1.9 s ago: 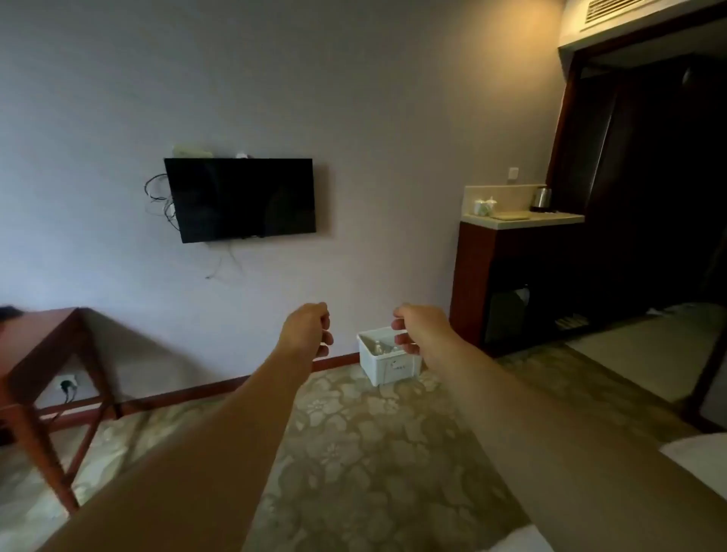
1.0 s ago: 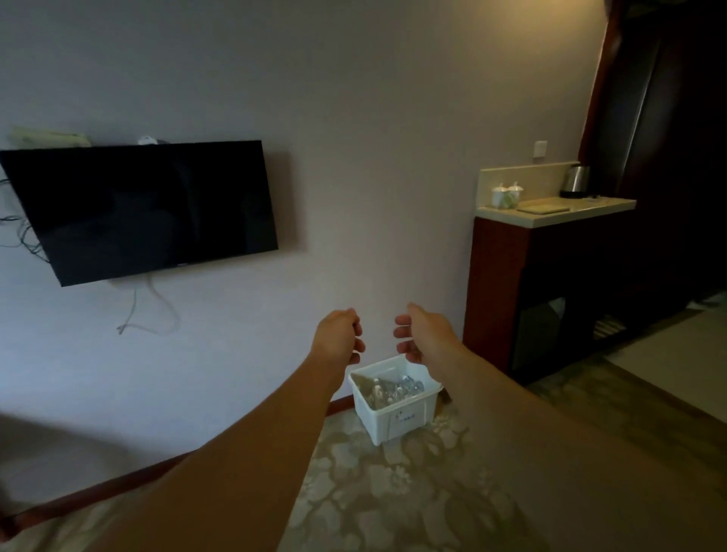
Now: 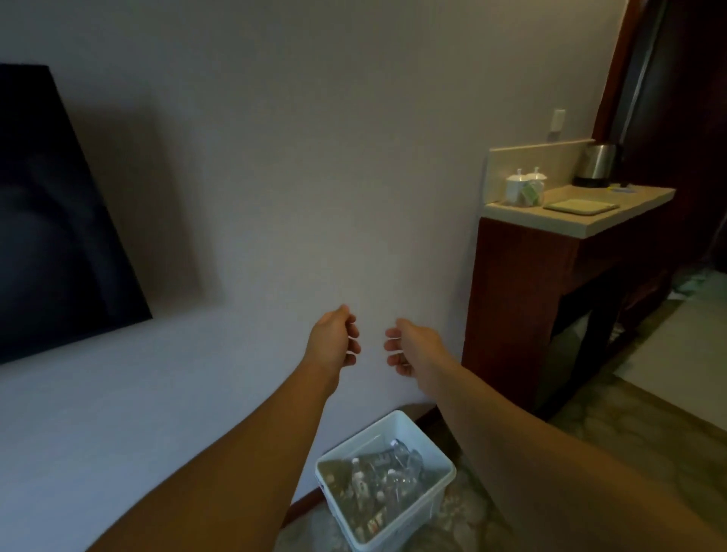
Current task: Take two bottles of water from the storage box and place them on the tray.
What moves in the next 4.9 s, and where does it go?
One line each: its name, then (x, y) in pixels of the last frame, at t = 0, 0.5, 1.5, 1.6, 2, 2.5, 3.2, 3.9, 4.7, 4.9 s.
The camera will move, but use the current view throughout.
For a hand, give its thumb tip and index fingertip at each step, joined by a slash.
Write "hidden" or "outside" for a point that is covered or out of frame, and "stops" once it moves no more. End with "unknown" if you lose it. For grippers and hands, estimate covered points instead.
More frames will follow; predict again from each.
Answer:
clear water bottle with white cap: (361, 487) (361, 487) (361, 487) (361, 487) (360, 487) (366, 458) (381, 416) (492, 209) (573, 159) (572, 163)
clear water bottle with white cap: hidden (392, 496) (392, 496) (392, 496) (391, 500) (380, 443) (405, 411) (514, 215) (594, 166) (590, 167)
left hand: (344, 309)/(357, 321) (347, 312)/(352, 315) (365, 439)/(367, 441) (363, 444)/(364, 446) (367, 476)/(357, 489) (372, 450)/(367, 449) (384, 410)/(388, 406) (504, 207)/(498, 195) (584, 156)/(570, 148) (580, 162)/(569, 153)
right hand: (399, 323)/(385, 338) (379, 311)/(371, 320) (379, 446)/(376, 450) (383, 455)/(384, 461) (375, 500)/(386, 486) (379, 431)/(373, 439) (405, 403)/(399, 406) (509, 207)/(509, 208) (589, 165)/(592, 159) (585, 168)/(588, 162)

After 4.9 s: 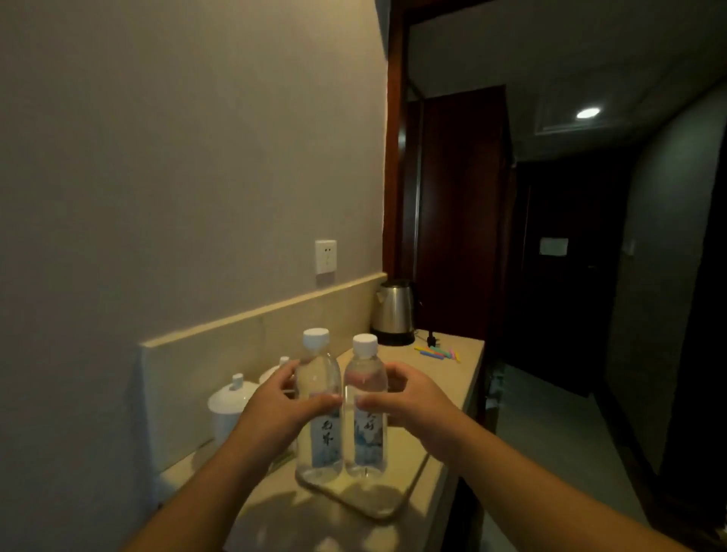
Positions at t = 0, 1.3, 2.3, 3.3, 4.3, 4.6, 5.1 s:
clear water bottle with white cap: (319, 407) (323, 416) (330, 394) stops
clear water bottle with white cap: (366, 407) (361, 394) hidden hidden hidden hidden hidden
left hand: (341, 396)/(321, 358) (347, 465)/(316, 437) unknown
right hand: (357, 403)/(365, 378) (366, 432)/(341, 400) outside unknown

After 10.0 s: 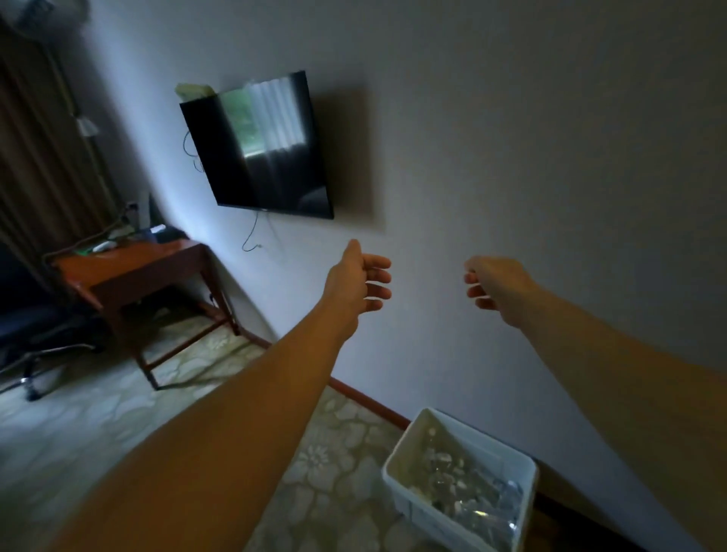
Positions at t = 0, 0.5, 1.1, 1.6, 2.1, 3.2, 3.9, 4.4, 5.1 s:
clear water bottle with white cap: hidden hidden (439, 458) (439, 458) (440, 461) (463, 443) (552, 371) outside hidden
clear water bottle with white cap: hidden hidden (461, 504) (461, 504) (469, 504) (474, 453) (567, 378) outside hidden
left hand: (353, 244)/(387, 269) (382, 300)/(400, 315) (430, 416)/(438, 428) (451, 440)/(453, 445) (440, 471)/(441, 465) (466, 447)/(472, 441) (556, 380)/(579, 371) outside unknown
right hand: (468, 268)/(465, 274) (463, 324)/(460, 328) (465, 450)/(463, 449) (467, 464)/(465, 466) (479, 531)/(484, 505) (482, 452)/(484, 448) (578, 383)/(582, 381) outside unknown

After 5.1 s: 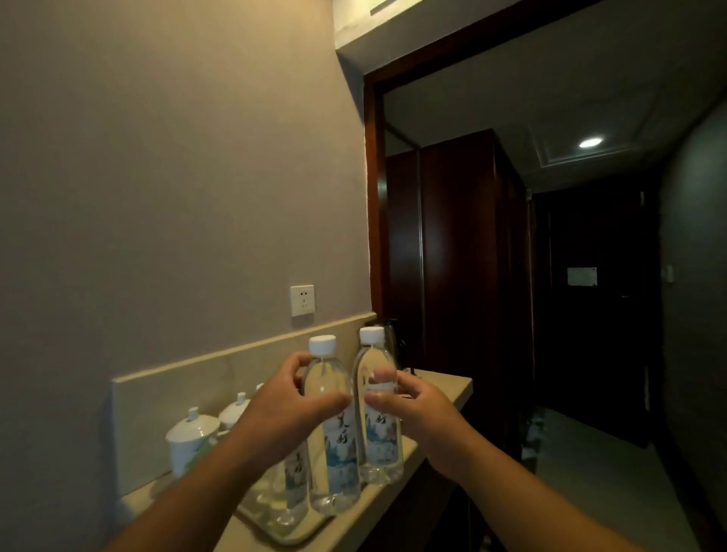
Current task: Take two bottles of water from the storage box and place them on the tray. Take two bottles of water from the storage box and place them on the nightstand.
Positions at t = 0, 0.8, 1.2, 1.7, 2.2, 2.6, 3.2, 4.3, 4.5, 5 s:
clear water bottle with white cap: (331, 426) (347, 414) (334, 429) (328, 430) (326, 432) (326, 432) hidden hidden hidden hidden
clear water bottle with white cap: (377, 407) (381, 404) (372, 410) (369, 411) (366, 419) (366, 419) hidden hidden hidden hidden
left hand: (348, 400)/(330, 366) (349, 403)/(326, 363) (336, 418)/(314, 380) (328, 417)/(300, 380) (323, 369)/(297, 376) (21, 545)/outside unknown
right hand: (366, 399)/(369, 377) (357, 417)/(355, 401) (346, 418)/(340, 399) (345, 422)/(344, 401) (366, 368)/(363, 373) (138, 525)/outside unknown

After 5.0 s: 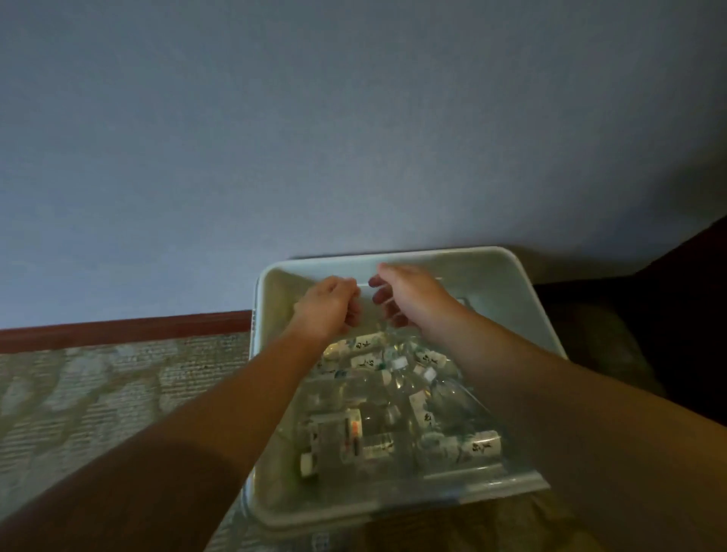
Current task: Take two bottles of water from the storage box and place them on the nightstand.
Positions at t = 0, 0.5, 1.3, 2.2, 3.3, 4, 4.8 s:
clear water bottle with white cap: (343, 389) (352, 386) (373, 363) (440, 318) hidden hidden hidden
clear water bottle with white cap: (468, 447) (468, 447) (430, 415) (503, 299) hidden hidden hidden
left hand: (348, 283)/(358, 297) (346, 403)/(344, 382) (384, 373)/(393, 364) (456, 324)/(447, 316) unknown
right hand: (380, 266)/(369, 287) (462, 435)/(446, 415) (435, 411)/(420, 367) (457, 309)/(456, 299) unknown

